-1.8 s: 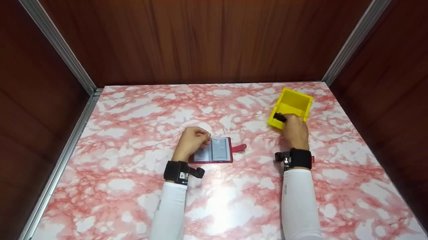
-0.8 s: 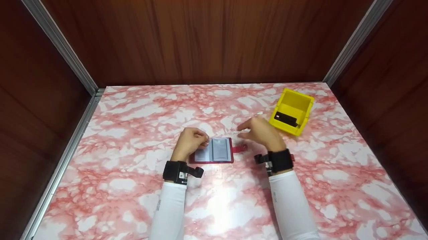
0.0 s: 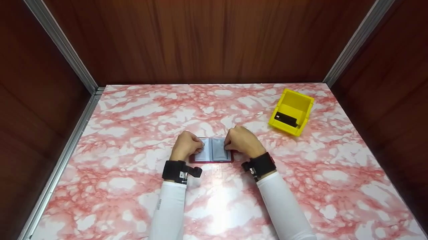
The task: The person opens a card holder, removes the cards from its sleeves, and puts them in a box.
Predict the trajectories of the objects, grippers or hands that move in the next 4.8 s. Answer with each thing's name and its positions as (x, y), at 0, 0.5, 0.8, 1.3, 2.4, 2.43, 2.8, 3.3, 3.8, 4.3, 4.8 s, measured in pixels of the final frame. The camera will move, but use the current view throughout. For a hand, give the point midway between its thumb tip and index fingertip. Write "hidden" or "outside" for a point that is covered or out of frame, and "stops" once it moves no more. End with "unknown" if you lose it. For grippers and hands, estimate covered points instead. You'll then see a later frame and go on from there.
left hand: (206, 143) (205, 143) (205, 143) (205, 143) (205, 142) (204, 142) (204, 142) (198, 137) (199, 136) (210, 139) (212, 143)
right hand: (228, 146) (222, 148) (217, 148) (210, 147) (213, 138) (213, 138) (212, 138) (204, 147) (210, 143) (230, 141) (229, 147)

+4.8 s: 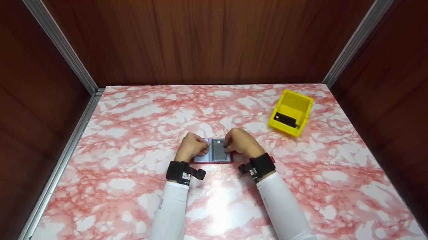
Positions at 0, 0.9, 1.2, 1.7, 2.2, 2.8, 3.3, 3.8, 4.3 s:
black chip card: (219, 150) (220, 150) (219, 150) (216, 149) (214, 149) (213, 150) (212, 149) (212, 150) (208, 150)
right hand: (229, 147) (228, 147) (227, 147) (223, 148) (223, 148) (222, 147) (221, 149) stops

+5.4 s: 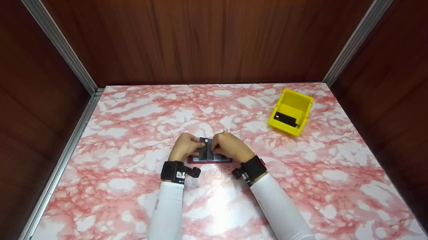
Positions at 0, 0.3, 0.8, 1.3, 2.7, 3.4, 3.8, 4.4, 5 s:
black chip card: (207, 149) (206, 148) (205, 149) (204, 148) (203, 137) (204, 129) (203, 127) (206, 124) (209, 124)
left hand: (206, 142) (206, 142) (205, 141) (204, 141) (203, 131) (202, 124) (202, 123) (205, 119) (207, 120)
right hand: (216, 150) (216, 150) (217, 150) (220, 148) (222, 139) (221, 131) (220, 129) (219, 121) (218, 122)

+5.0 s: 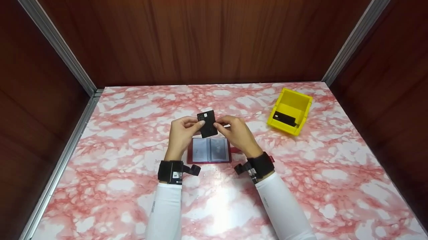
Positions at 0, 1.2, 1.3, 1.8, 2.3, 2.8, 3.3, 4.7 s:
black chip card: (207, 124) (249, 105) (263, 104) (291, 112) (285, 117) stops
left hand: (206, 120) (208, 125) (209, 127) (209, 132) (209, 132) (208, 133) (208, 132) (204, 146)
right hand: (217, 122) (258, 104) (272, 102) (299, 108) (294, 111) (292, 114) (294, 110) (226, 147)

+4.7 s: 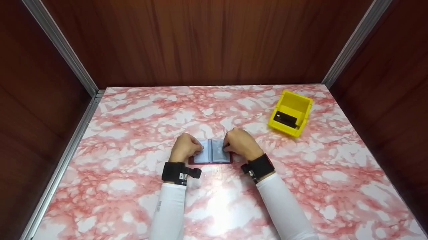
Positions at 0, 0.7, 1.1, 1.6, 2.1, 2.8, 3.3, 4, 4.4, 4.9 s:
left hand: (205, 146) (204, 147) (204, 146) (199, 137) (195, 138) (208, 141) (212, 144) stops
right hand: (228, 148) (220, 149) (217, 147) (209, 151) (206, 156) (227, 144) (228, 148) (227, 149) stops

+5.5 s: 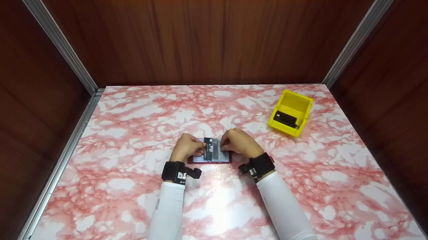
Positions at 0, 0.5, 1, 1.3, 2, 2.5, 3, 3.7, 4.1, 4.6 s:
black VIP card: (211, 149) (212, 149) (211, 149) (211, 149) (209, 148) (209, 148) (208, 148) (202, 145) (204, 140) (206, 132)
left hand: (208, 144) (209, 144) (209, 143) (210, 143) (209, 143) (209, 143) (210, 143) (203, 140) (204, 135) (206, 127)
right hand: (224, 145) (222, 147) (222, 147) (221, 147) (220, 147) (221, 147) (220, 147) (220, 148) (221, 146) (221, 133)

